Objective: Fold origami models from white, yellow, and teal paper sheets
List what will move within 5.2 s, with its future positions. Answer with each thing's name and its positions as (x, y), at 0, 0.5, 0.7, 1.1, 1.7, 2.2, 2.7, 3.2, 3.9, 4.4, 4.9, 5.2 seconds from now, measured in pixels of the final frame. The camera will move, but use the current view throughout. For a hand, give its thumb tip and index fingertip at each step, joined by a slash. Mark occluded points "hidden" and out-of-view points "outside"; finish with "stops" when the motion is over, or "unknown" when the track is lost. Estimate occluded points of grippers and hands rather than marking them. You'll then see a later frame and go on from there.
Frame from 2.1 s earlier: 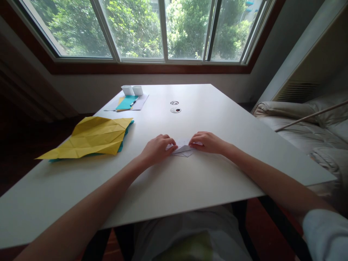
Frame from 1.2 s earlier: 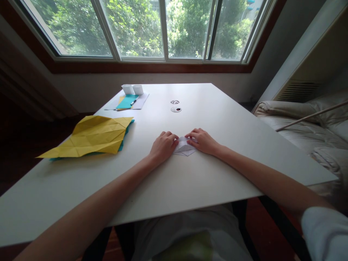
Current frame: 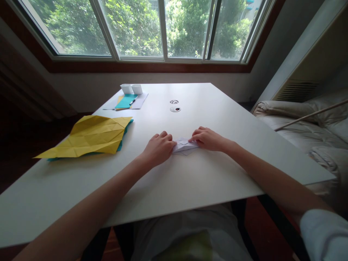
white folded origami paper: (183, 146) (183, 147) (183, 147) (183, 147) (183, 147) (183, 146) (183, 143) (182, 140) (176, 143) (182, 146) stops
left hand: (173, 146)/(176, 147) (177, 147)/(174, 148) (177, 147)/(174, 148) (179, 148)/(176, 146) (179, 151)/(176, 139) (179, 153)/(175, 143) (175, 149)/(177, 138) (171, 140)/(176, 140) (156, 135)/(168, 132) (173, 142)/(176, 141) (176, 139)/(177, 139) (175, 139)/(177, 138)
right hand: (196, 141)/(188, 143) (189, 147)/(191, 143) (187, 147)/(188, 143) (188, 146)/(185, 146) (188, 142)/(188, 140) (188, 143)/(186, 139) (189, 141)/(189, 142) (190, 140)/(188, 141) (194, 145)/(187, 149) (187, 143)/(184, 142) (186, 142)/(184, 136) (187, 140)/(185, 136)

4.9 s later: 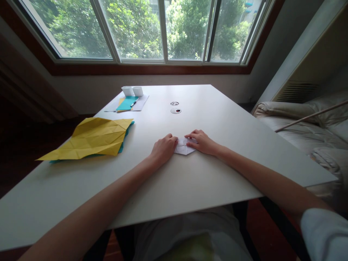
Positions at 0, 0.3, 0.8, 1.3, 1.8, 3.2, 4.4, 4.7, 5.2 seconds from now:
left hand: (177, 141)/(178, 141) (176, 141)/(178, 140) (175, 147)/(179, 146) (174, 148)/(178, 147) (176, 151)/(178, 148) (178, 150)/(185, 152) (182, 152)/(189, 152) (182, 149)/(184, 149) (181, 154)/(181, 149)
right hand: (187, 144)/(185, 137) (188, 142)/(185, 137) (189, 144)/(186, 145) (191, 143)/(191, 145) (191, 152)/(189, 145) (188, 148)/(186, 147) (190, 146)/(188, 144) (190, 146)/(188, 143) (192, 151)/(190, 150)

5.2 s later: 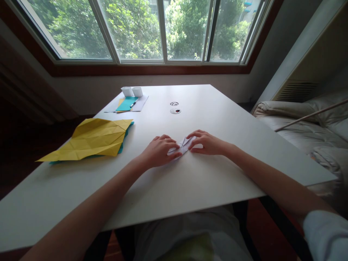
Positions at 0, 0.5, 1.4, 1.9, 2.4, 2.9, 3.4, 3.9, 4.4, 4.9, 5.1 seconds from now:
left hand: (181, 155)/(181, 149) (177, 154)/(183, 148) (177, 143)/(181, 142) (180, 146)/(181, 147) (177, 144)/(181, 145) (178, 157)/(183, 148) (174, 148)/(172, 151) (174, 147)/(178, 145) (175, 148)/(179, 148) stops
right hand: (192, 151)/(190, 150) (192, 154)/(190, 155) (190, 143)/(186, 144) (187, 145)/(186, 146) (187, 143)/(184, 142) (188, 149)/(183, 148) (189, 146)/(187, 145) (192, 145)/(188, 145) (193, 144)/(190, 146) (193, 147)/(190, 148) (192, 147)/(190, 148)

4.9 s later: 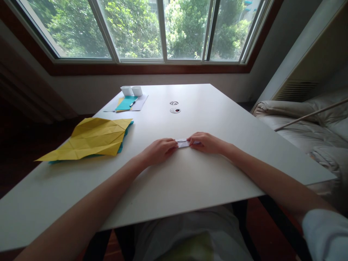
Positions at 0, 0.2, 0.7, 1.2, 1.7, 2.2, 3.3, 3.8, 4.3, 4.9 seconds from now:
white folded origami paper: (183, 144) (183, 144) (183, 144) (183, 143) (183, 144) (182, 143) (184, 145) (183, 143) (181, 143) (188, 149)
left hand: (175, 148)/(179, 149) (176, 149)/(178, 149) (177, 147)/(179, 148) (178, 146)/(180, 146) (179, 143)/(179, 145) (178, 140)/(179, 142) (180, 145)/(182, 145) (182, 155)/(180, 141) (182, 161)/(177, 146) (188, 154)/(188, 149)
right hand: (192, 146)/(190, 148) (192, 147)/(189, 147) (190, 145)/(188, 146) (191, 145)/(188, 145) (191, 146)/(187, 144) (186, 141)/(186, 143) (186, 141)/(183, 141) (184, 156)/(183, 139) (188, 144)/(188, 135) (189, 144)/(183, 136)

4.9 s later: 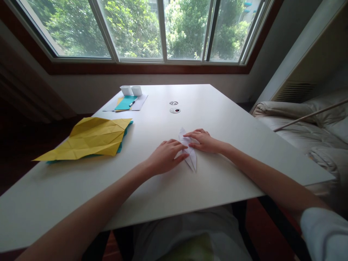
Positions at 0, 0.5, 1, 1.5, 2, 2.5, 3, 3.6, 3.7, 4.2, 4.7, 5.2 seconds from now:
left hand: (188, 155)/(188, 150) (180, 139)/(177, 137) (179, 143)/(178, 138) (179, 144)/(178, 139) (179, 144)/(181, 146) (178, 148)/(183, 149) (181, 149)/(182, 149) (179, 153)/(183, 148) (179, 153)/(182, 149) (179, 153)/(182, 154) (179, 153)/(183, 152) (183, 149)/(180, 150)
right hand: (189, 145)/(183, 137) (187, 145)/(180, 140) (186, 146)/(187, 134) (187, 145)/(188, 137) (190, 143)/(188, 143) (190, 146)/(187, 148) (191, 147)/(187, 149) (189, 152)/(185, 148) (189, 152)/(185, 149) (190, 152)/(186, 152) (190, 152)/(185, 152) (188, 147)/(185, 147)

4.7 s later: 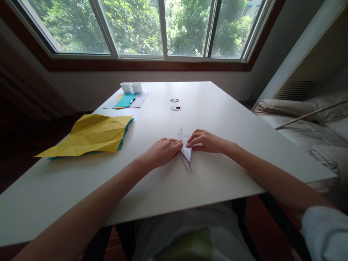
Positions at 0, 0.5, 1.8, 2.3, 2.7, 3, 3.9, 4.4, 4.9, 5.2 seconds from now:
white folded origami paper: (186, 149) (186, 149) (184, 132) (189, 133) (186, 145) (184, 138) stops
left hand: (180, 150)/(184, 149) (184, 146)/(181, 147) (182, 132)/(183, 130) (175, 134)/(178, 127) (176, 147)/(184, 146) (181, 148)/(183, 147) (182, 142)/(177, 139) (182, 142)/(182, 137) stops
right hand: (191, 149)/(186, 149) (189, 144)/(186, 143) (189, 130)/(188, 132) (197, 132)/(193, 133) (192, 145)/(188, 145) (190, 143)/(189, 145) (189, 139)/(185, 136) (187, 140)/(184, 138) (188, 141)/(184, 137) (188, 142)/(186, 134)

